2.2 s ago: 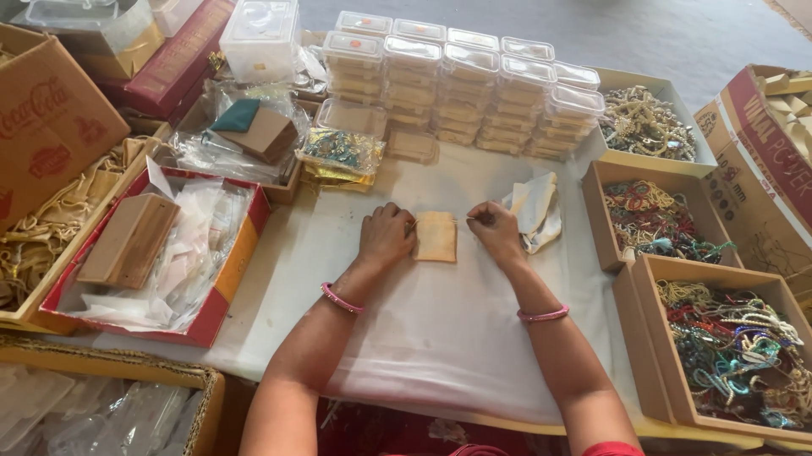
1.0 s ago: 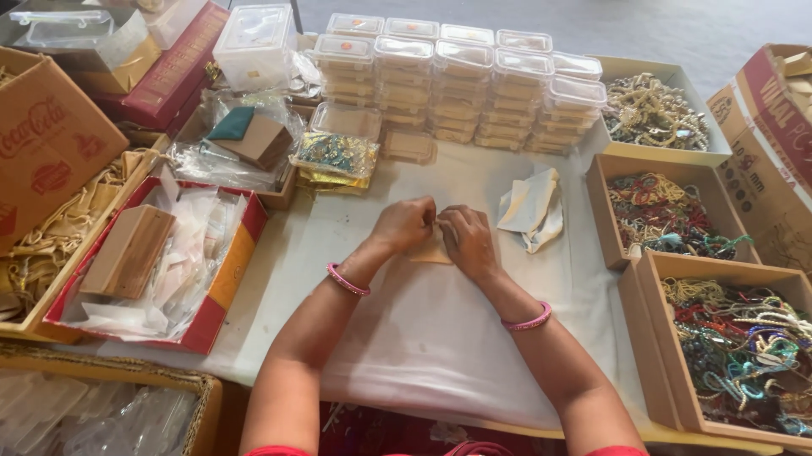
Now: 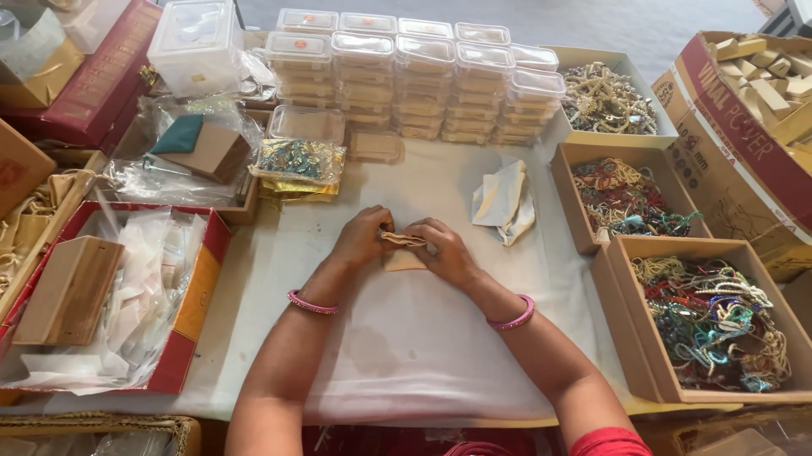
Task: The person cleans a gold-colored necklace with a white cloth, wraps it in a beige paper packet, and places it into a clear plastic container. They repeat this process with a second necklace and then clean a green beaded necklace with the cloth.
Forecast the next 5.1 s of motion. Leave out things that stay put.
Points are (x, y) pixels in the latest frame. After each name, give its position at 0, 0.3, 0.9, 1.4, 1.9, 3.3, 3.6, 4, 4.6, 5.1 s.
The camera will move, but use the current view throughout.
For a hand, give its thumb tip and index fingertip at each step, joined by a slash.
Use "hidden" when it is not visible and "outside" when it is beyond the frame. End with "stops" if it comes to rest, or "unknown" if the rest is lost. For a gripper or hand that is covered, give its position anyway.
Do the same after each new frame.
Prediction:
beige paper packet: (403, 251) (407, 248) (409, 248) (405, 255) (405, 257) (403, 235) (391, 246) (386, 250) (389, 248) (393, 252)
left hand: (399, 244)/(389, 229) (403, 242)/(390, 231) (405, 243)/(397, 233) (401, 251)/(397, 246) (398, 270)/(398, 249) (226, 268)/(237, 261) outside outside outside outside
right hand: (413, 248)/(406, 231) (409, 247)/(410, 227) (411, 246)/(409, 233) (416, 254)/(411, 248) (420, 261)/(411, 252) (410, 243)/(404, 226) (398, 250)/(390, 236) (396, 254)/(388, 241) stops

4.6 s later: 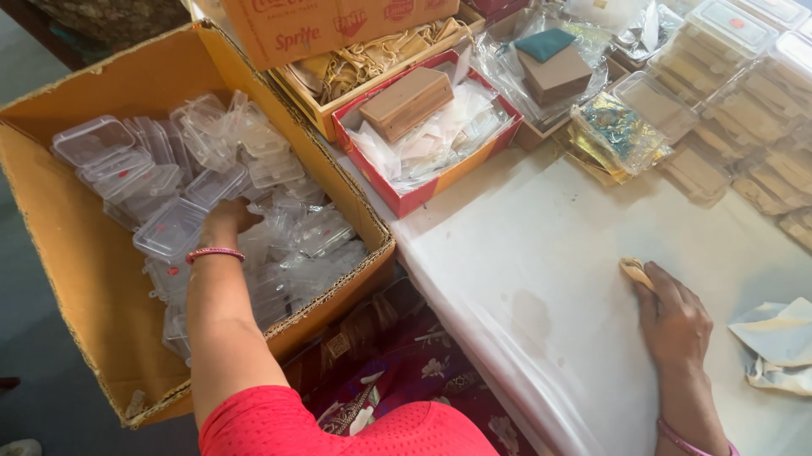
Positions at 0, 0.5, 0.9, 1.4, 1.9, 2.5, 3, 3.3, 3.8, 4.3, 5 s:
beige paper packet: (637, 272) (637, 278) (650, 286) (739, 302) (762, 300) (681, 274) (672, 283) (680, 276) (672, 283) (677, 275) (721, 215)
clear plastic container with red sticker: hidden hidden (482, 150) (651, 243) (676, 266) (687, 270) (681, 282) (681, 278) (677, 284) (677, 275) (722, 216)
left hand: (261, 224)/(249, 201) (249, 183)/(226, 171) (475, 147)/(490, 129) (670, 216)/(671, 204) (654, 295)/(651, 262) (656, 287)/(693, 227) (656, 270)/(658, 261) (667, 278)/(690, 241) (648, 291)/(674, 266) (669, 274)/(697, 255) (647, 267)/(682, 224)
right hand: (642, 286)/(649, 269) (641, 289)/(649, 272) (652, 297)/(663, 281) (732, 305)/(754, 301) (757, 306)/(784, 304) (677, 286)/(696, 278) (699, 291)/(713, 283) (712, 294)/(730, 284) (681, 298)/(707, 281) (682, 295)/(705, 286) (729, 244)/(758, 223)

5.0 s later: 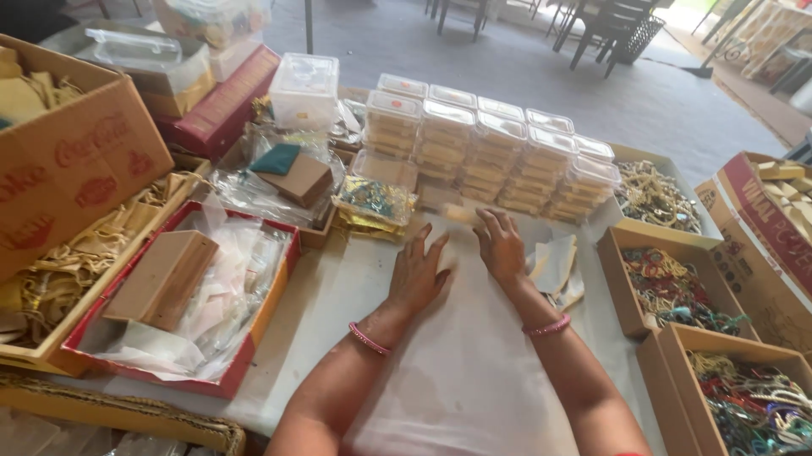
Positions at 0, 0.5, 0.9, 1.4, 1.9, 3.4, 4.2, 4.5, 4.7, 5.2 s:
beige paper packet: (459, 213) (437, 183) stops
clear plastic container with red sticker: (461, 213) (438, 184) stops
left hand: (449, 273)/(445, 233) (437, 269)/(437, 244) (426, 278)/(426, 265) (447, 274)/(444, 248) stops
right hand: (476, 228)/(479, 208) (443, 200)/(445, 184) (534, 227)/(540, 219) (742, 350)/(767, 326) (772, 382)/(768, 357) (786, 420)/(802, 407) (801, 404)/(799, 389) (770, 400)/(780, 373) outside/(807, 334) (747, 392)/(768, 374)

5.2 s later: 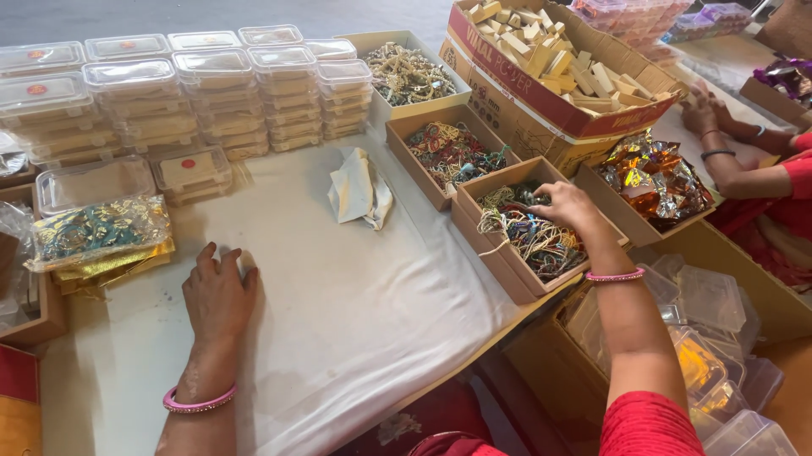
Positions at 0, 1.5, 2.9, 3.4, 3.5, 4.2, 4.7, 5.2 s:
white cloth: (359, 189) (341, 192) (298, 228) (266, 270) (257, 257) (250, 270) (262, 205) (338, 193)
green beaded necklace: (528, 199) (317, 272) (316, 262) (343, 240) (343, 239) (340, 241) (281, 251) (294, 242)
left hand: (254, 273)/(236, 252) (273, 314)/(270, 292) (305, 291)/(290, 292) (261, 279)/(243, 256) (266, 278)/(244, 258) (245, 261)/(241, 258) (238, 268)/(227, 268) (236, 265)/(225, 269)
right hand: (529, 209)/(535, 189) (336, 209)/(338, 182) (323, 240)/(313, 232) (288, 284)/(268, 257) (285, 289)/(265, 264) (291, 277)/(265, 264) (307, 222)/(278, 211) (345, 202)/(339, 201)

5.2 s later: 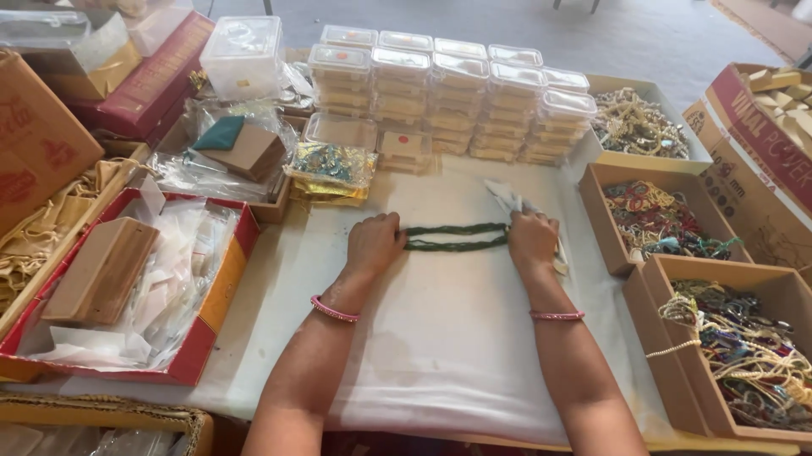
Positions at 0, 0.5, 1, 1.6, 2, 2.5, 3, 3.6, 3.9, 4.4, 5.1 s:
white cloth: (518, 209) (492, 213) (495, 215) (495, 215) (495, 215) (458, 190) (531, 214) (477, 227) (476, 214) (517, 214) (520, 211)
green beaded necklace: (455, 237) (446, 242) (441, 237) (435, 236) (447, 236) (474, 241) (488, 243) (450, 242) (452, 244) (469, 241) (460, 243)
left hand: (404, 232)/(395, 231) (407, 236)/(394, 233) (410, 233)/(397, 228) (408, 230)/(397, 226) (414, 230)/(399, 226) (425, 239)/(412, 222) (452, 267)/(449, 253) (417, 254)/(414, 248) (422, 253)/(418, 250) (424, 245)/(422, 242) (417, 246)/(417, 239)
right hand: (517, 223)/(511, 220) (492, 234)/(491, 231) (418, 176)/(416, 147) (420, 157)/(417, 152) (419, 177)/(419, 144) (488, 207)/(476, 193) (533, 236)/(528, 218) (491, 244)/(477, 234) (490, 240)/(477, 220) (528, 234)/(515, 218) (514, 230)/(510, 215)

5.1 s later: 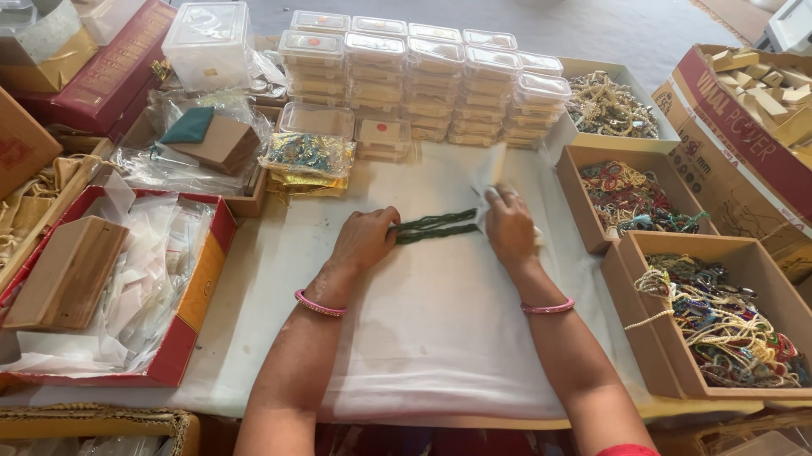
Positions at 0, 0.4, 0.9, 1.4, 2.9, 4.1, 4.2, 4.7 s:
white cloth: (492, 187) (435, 195) (390, 202) (498, 198) (440, 180) (502, 195) (500, 189) (506, 209)
green beaded necklace: (438, 225) (412, 231) (465, 223) (437, 225) (424, 228) (443, 218) (444, 218) (411, 224)
left hand: (395, 230)/(394, 223) (394, 237)/(375, 229) (385, 231)/(375, 222) (388, 229)/(375, 224) (382, 231)/(398, 226) (396, 235)/(398, 230) (398, 231)/(399, 227) (373, 187)/(389, 194)
right hand: (490, 209)/(485, 194) (427, 236)/(429, 207) (423, 240)/(410, 217) (501, 208)/(495, 199) (451, 220)/(449, 194) (492, 208)/(499, 189) (489, 196)/(498, 176) (431, 220)/(435, 207)

